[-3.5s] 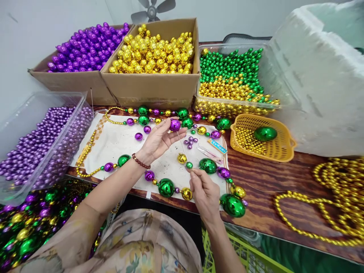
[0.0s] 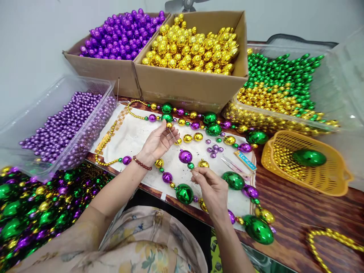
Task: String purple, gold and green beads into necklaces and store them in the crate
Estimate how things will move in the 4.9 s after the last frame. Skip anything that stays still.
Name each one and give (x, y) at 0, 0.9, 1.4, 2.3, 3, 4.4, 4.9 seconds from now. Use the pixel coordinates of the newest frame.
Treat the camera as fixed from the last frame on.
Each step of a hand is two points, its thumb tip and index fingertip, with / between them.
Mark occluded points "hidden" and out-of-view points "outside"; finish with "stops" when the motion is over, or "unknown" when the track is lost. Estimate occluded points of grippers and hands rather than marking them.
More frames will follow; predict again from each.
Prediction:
long beading needle: (180, 148) (230, 137) (321, 122) hidden (344, 102) (296, 155) (247, 166)
medium purple bead: (185, 157) hidden hidden hidden (205, 164) (164, 151) (164, 151)
left hand: (169, 120)/(170, 126) (214, 138)/(213, 146) (243, 150)/(233, 163) (234, 165)/(238, 171) (207, 157)/(211, 161) (161, 144)/(161, 147) (187, 136)/(191, 134)
right hand: (193, 171)/(191, 175) (214, 147)/(212, 147) (250, 138)/(255, 140) unknown

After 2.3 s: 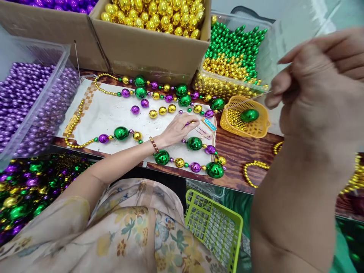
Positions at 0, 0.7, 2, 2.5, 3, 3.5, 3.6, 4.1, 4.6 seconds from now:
long beading needle: hidden (264, 42) (238, 103) (209, 124) hidden hidden hidden (173, 89) (145, 112)
medium purple bead: hidden (178, 127) (142, 123) stops
large green bead: (249, 115) (249, 115) (249, 115) (249, 115) (251, 110) (254, 101) (225, 103) (153, 115) (132, 90)
left hand: (199, 123)/(202, 127) (179, 121)/(183, 124) (139, 118)/(139, 122) (161, 104)/(164, 102) (264, 117)/(262, 119) (264, 108)/(273, 92) (234, 110)/(244, 88) (159, 113)/(152, 102) (121, 75)/(132, 83)

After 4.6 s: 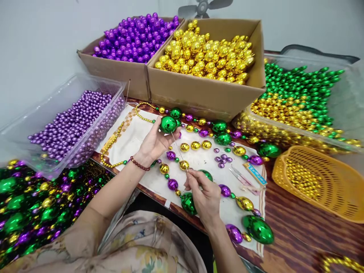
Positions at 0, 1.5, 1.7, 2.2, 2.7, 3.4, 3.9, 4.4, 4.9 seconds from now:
long beading needle: (179, 150) (181, 135) (181, 123) (236, 142) (249, 157) (182, 149) stops
large green bead: (168, 124) (183, 140) (185, 133) (229, 156) (236, 174) (190, 164) (189, 162) stops
left hand: (163, 114)/(171, 119) (180, 137)/(182, 127) (187, 134)/(189, 123) (178, 143)/(181, 140) (225, 165)/(225, 165) (173, 126)/(176, 125) (171, 127)/(170, 125) stops
right hand: (188, 173)/(183, 173) (187, 161)/(183, 159) (187, 156)/(184, 153) (222, 168)/(222, 171) (226, 182)/(225, 185) (197, 176)/(195, 182) (195, 174)/(193, 180) (196, 175)/(193, 180) (193, 172)/(191, 178)

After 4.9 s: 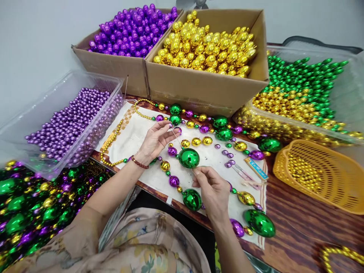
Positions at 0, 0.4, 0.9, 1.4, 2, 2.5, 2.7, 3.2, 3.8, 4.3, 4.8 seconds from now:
long beading needle: (181, 144) (178, 132) (233, 118) (258, 112) (277, 98) (205, 121) (194, 121) (187, 126) (189, 139) (186, 139) (175, 138)
large green bead: (189, 158) (181, 149) (190, 148) (175, 149) (164, 142) (161, 142) stops
small light purple bead: (171, 126) (179, 134) hidden hidden hidden (155, 137) (155, 137) (155, 137) hidden hidden hidden
medium gold bead: (185, 143) (185, 143) (185, 143) (185, 143) (185, 143) (185, 143) (185, 143) (185, 143) (182, 132) (179, 120) (167, 114)
left hand: (171, 125)/(169, 123) (180, 128)/(184, 129) (214, 135)/(210, 143) (196, 143)/(194, 148) (173, 135)/(174, 136) (154, 130)/(158, 129) (156, 111)/(159, 110) (155, 102)/(157, 104) (190, 147)/(192, 137) (180, 119)/(181, 116) (165, 110)/(170, 108)
right hand: (195, 169)/(193, 175) (182, 159)/(182, 164) (224, 124)/(221, 124) (229, 123)/(218, 132) (242, 128)/(232, 135) (194, 138)/(191, 140) (186, 142)/(184, 142) (183, 145)/(179, 148) (187, 155)/(180, 157) (185, 155)/(180, 156) (180, 156)/(175, 156)

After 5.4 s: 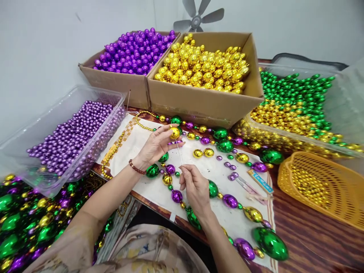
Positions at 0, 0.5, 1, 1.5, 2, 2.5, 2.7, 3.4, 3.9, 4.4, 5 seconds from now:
long beading needle: (179, 149) (182, 140) (183, 141) (184, 139) (185, 137) (178, 147) (176, 147) (171, 142) (168, 128) (184, 121) (223, 138)
medium gold bead: (174, 133) (184, 148) hidden hidden hidden (184, 156) (183, 157) (175, 151) (168, 145) (161, 144) (153, 149)
small green bead: hidden hidden hidden hidden hidden (164, 126) (161, 126) (169, 139) (168, 135) (158, 138) (149, 140)
left hand: (174, 132)/(178, 126) (187, 149)/(188, 140) (241, 162)/(239, 167) (240, 160)/(235, 166) (260, 156)/(259, 154) (165, 122)/(167, 125) (161, 122)/(163, 125) (170, 134)/(173, 136) (171, 129)/(172, 133) (174, 134)/(171, 138) (148, 134)/(149, 136)
right hand: (183, 168)/(178, 171) (186, 168)/(180, 161) (189, 167)/(183, 173) (189, 171)/(182, 170) (191, 166)/(186, 167) (189, 167)/(185, 167) (187, 167)/(183, 167) (179, 160)/(178, 155) (166, 152)/(173, 134) (176, 121)/(179, 126) (220, 150)/(217, 150)

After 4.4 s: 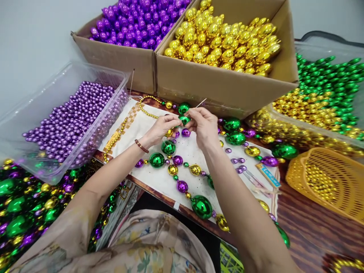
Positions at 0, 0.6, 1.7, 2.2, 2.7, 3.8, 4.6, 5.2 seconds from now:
long beading needle: (197, 107) (242, 128) (145, 116) (146, 111) (154, 98) hidden hidden hidden
medium gold bead: (169, 133) (158, 139) stops
small green bead: (167, 126) (155, 128) (148, 140) (148, 140) hidden hidden (144, 146) (143, 145)
pink thread snips: (257, 182) (257, 182) (257, 182) (257, 182) (257, 182) (257, 181) (160, 121) (173, 116)
left hand: (185, 122)/(180, 126) (155, 122)/(155, 123) (138, 120)/(139, 116) (142, 117)/(144, 121) (169, 132)/(170, 131) (159, 140)/(157, 139) (146, 140)/(147, 143) (144, 140)/(145, 142)
right hand: (189, 107)/(190, 114) (237, 141)/(233, 142) (158, 128)/(157, 132) (161, 119)/(160, 125) (173, 106)/(172, 111) (259, 185)/(257, 184) (166, 122)/(163, 123) (176, 122)/(176, 123)

